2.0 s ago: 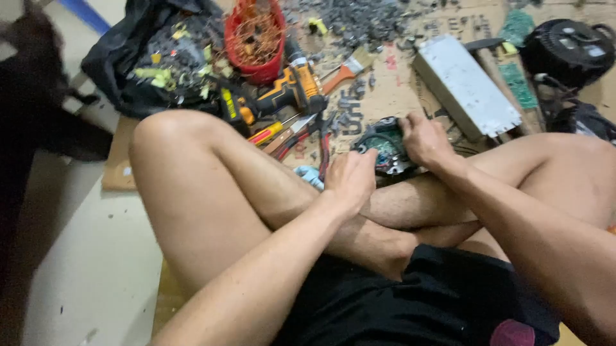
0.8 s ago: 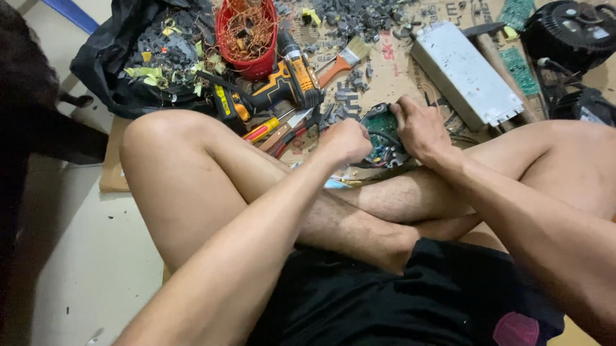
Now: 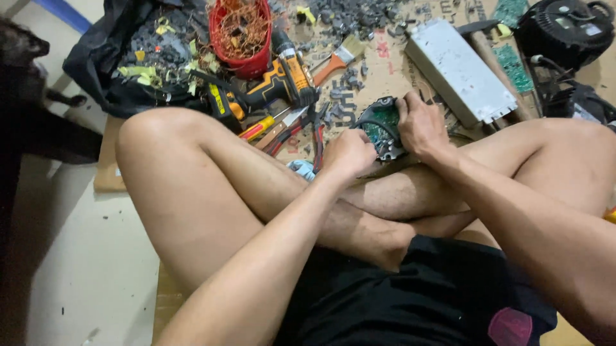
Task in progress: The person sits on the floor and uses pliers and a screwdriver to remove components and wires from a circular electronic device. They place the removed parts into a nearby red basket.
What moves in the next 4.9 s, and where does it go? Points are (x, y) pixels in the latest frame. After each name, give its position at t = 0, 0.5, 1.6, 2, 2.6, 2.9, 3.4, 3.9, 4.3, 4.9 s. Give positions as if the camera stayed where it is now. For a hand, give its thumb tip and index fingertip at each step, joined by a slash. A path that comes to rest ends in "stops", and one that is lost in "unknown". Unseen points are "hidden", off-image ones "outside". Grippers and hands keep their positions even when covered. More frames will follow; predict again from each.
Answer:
round black electronic device with green circuit board: (385, 130) (381, 130) (397, 135) (396, 126) (398, 129) (400, 128) (397, 134) (393, 134) stops
red and black pliers: (304, 125) (304, 125) (304, 125) (307, 119) (315, 128) (309, 118) (342, 124) (356, 142) (363, 141) (370, 135)
left hand: (369, 144)/(369, 144) (362, 156)/(360, 155) (330, 152)/(323, 145) (326, 139)/(316, 134) (318, 153)/(290, 133) (312, 146)/(292, 132) (326, 134)/(323, 126) (332, 151)/(330, 134) (342, 138)/(337, 118) (341, 131)/(336, 119)
right hand: (398, 100)/(401, 109) (397, 100)/(398, 111) (406, 126)/(417, 102) (403, 117)/(423, 98) (401, 118)/(427, 99) (405, 102)/(431, 98) (392, 141)/(430, 94) (393, 142)/(429, 90) (391, 142)/(429, 85) (397, 141)/(421, 90)

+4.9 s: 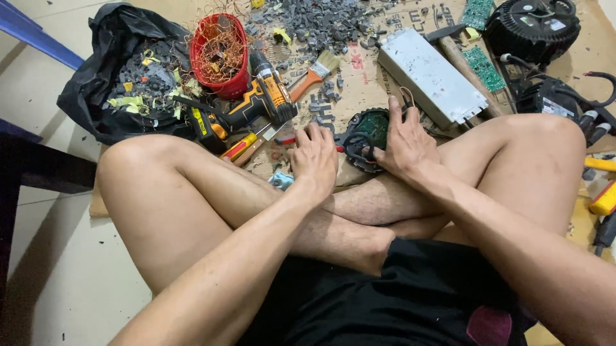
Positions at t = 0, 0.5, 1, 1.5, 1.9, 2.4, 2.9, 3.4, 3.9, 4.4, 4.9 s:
red and black pliers: (339, 148) (337, 153) (341, 153) (338, 171) (359, 171) (332, 142) (322, 153) (330, 161) (331, 161) (327, 154) (322, 155)
left hand: (322, 142)/(317, 131) (326, 159)/(322, 129) (328, 148)/(325, 132) (352, 163)/(348, 172) (365, 152)/(371, 159) (328, 154)/(325, 151) (323, 161)/(320, 156) (330, 168)/(323, 167) (333, 167)/(324, 168) (330, 166)/(323, 170) (316, 165)/(319, 159)
right hand: (376, 149)/(395, 98) (377, 150)/(394, 100) (378, 151)/(396, 100) (374, 150)/(396, 100) (377, 151)/(398, 106) (372, 135)/(364, 107) (366, 140)/(360, 130) (375, 149)/(367, 135) (376, 145)/(371, 131) (375, 125)/(374, 119) (265, 105)/(275, 109)

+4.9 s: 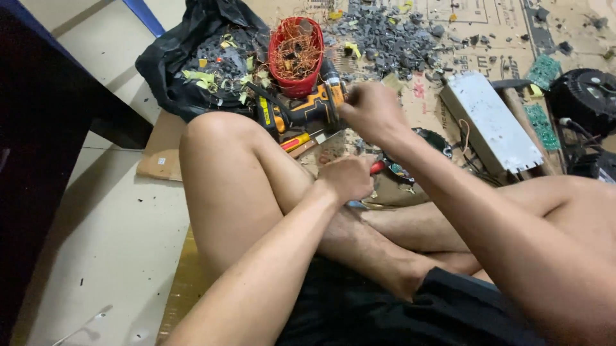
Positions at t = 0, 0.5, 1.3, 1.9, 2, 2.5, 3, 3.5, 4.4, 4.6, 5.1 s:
red and black pliers: (376, 167) (374, 166) (356, 178) (356, 178) (356, 178) (356, 178) (356, 178) (356, 178) (371, 177) (373, 174) (346, 135)
left hand: (369, 175)/(369, 170) (370, 178)/(364, 173) (237, 81)/(234, 85) (237, 53)/(222, 46) (226, 65)/(216, 68) (268, 90)/(254, 86) (229, 20)/(228, 34) outside (378, 200)/(356, 160) (364, 189)/(358, 171) (345, 153)/(332, 139)
right hand: (339, 108)/(346, 114) (363, 108)/(361, 106) (374, 127)/(366, 125) (367, 127)/(360, 125) (368, 128)/(362, 126) (373, 132)/(366, 130) (366, 133)/(361, 136) (371, 132)/(365, 133) (424, 143)/(447, 148) (412, 147)/(432, 157) (449, 129)/(475, 149)

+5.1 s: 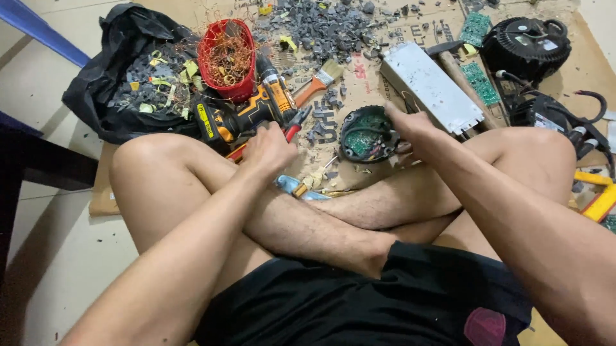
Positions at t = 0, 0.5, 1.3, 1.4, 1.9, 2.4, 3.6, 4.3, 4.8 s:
round black electronic device with green circuit board: (369, 135) (383, 126) (402, 111) (400, 107) (407, 101) (406, 96) stops
red and black pliers: (292, 130) (290, 155) (290, 155) (290, 155) (290, 155) (284, 138) stops
screwdriver with tape-wrapped handle: (312, 180) (312, 180) (312, 180) (312, 180) (312, 180) (308, 182) (400, 122) (400, 126) (395, 126)
orange-handled paintbrush: (320, 81) (320, 81) (320, 81) (320, 81) (320, 81) (320, 81) (316, 176) (330, 94) (331, 160)
orange and black cordless drill: (250, 111) (250, 111) (220, 132) (222, 131) (218, 128) stops
left hand: (291, 148)/(278, 137) (270, 134)/(249, 108) (196, 126)/(192, 125) (199, 133)/(194, 127) (305, 139)/(286, 135) (280, 139)/(272, 127) (305, 169)/(290, 173) (321, 102)/(308, 109) (317, 150)/(309, 153)
right hand: (385, 104)/(418, 119) (377, 132)/(399, 131) (403, 116)/(417, 121) (406, 114)/(419, 119) (414, 100)/(435, 108) (322, 182)/(301, 167) (402, 121)/(409, 116) (404, 123)/(409, 120) (402, 125)/(406, 122)

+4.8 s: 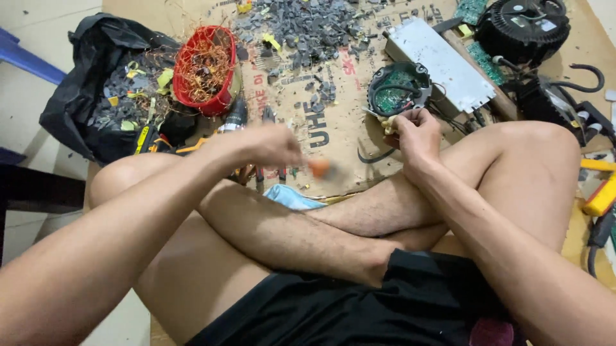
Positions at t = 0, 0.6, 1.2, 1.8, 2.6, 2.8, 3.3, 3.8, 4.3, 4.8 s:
round black electronic device with green circuit board: (398, 90) (398, 90) (398, 90) (398, 90) (398, 90) (407, 98) (385, 118) (383, 129) (373, 129) (357, 132)
screwdriver with tape-wrapped handle: (389, 125) (368, 158) (365, 154) (362, 149) (373, 164) (373, 164) (368, 166) (316, 162) (311, 140) hidden
orange-handled paintbrush: (321, 169) (278, 91) (263, 123) (309, 158) (336, 101) (296, 77) (267, 84) stops
left hand: (303, 161)/(296, 163) (264, 112)/(267, 118) (258, 131)/(260, 142) (290, 149)/(294, 150) (319, 105)/(321, 102) (290, 92)/(288, 91) (351, 174)/(352, 163) (319, 169)/(310, 147) (317, 143)/(314, 139) (336, 168)/(338, 160)
right hand: (395, 124)/(400, 120) (295, 179)/(292, 167) (300, 119)/(300, 124) (366, 155)/(369, 147) (420, 88)/(424, 109) (401, 86)/(433, 110) (394, 130)/(406, 129) (371, 121)/(410, 110) (375, 132)/(392, 105) (367, 142)/(371, 127)

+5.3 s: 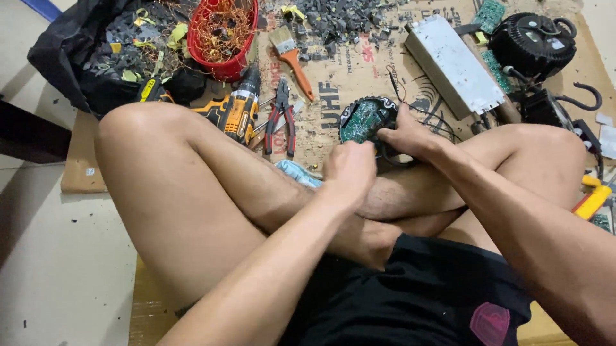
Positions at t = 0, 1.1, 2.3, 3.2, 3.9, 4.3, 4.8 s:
round black electronic device with green circuit board: (370, 125) (374, 128) (378, 129) (382, 129) stops
left hand: (364, 154)/(362, 158) (353, 151)/(359, 150) (357, 153)/(356, 159) (361, 149)/(360, 152) (357, 142)/(352, 140) (358, 146)/(359, 142) (371, 155)/(360, 157)
right hand: (373, 135)/(391, 114) (388, 95)/(397, 110) (391, 94)/(392, 111) (391, 94)/(395, 108) (383, 92)/(386, 108) (383, 95)/(385, 110) (379, 101)/(384, 116)

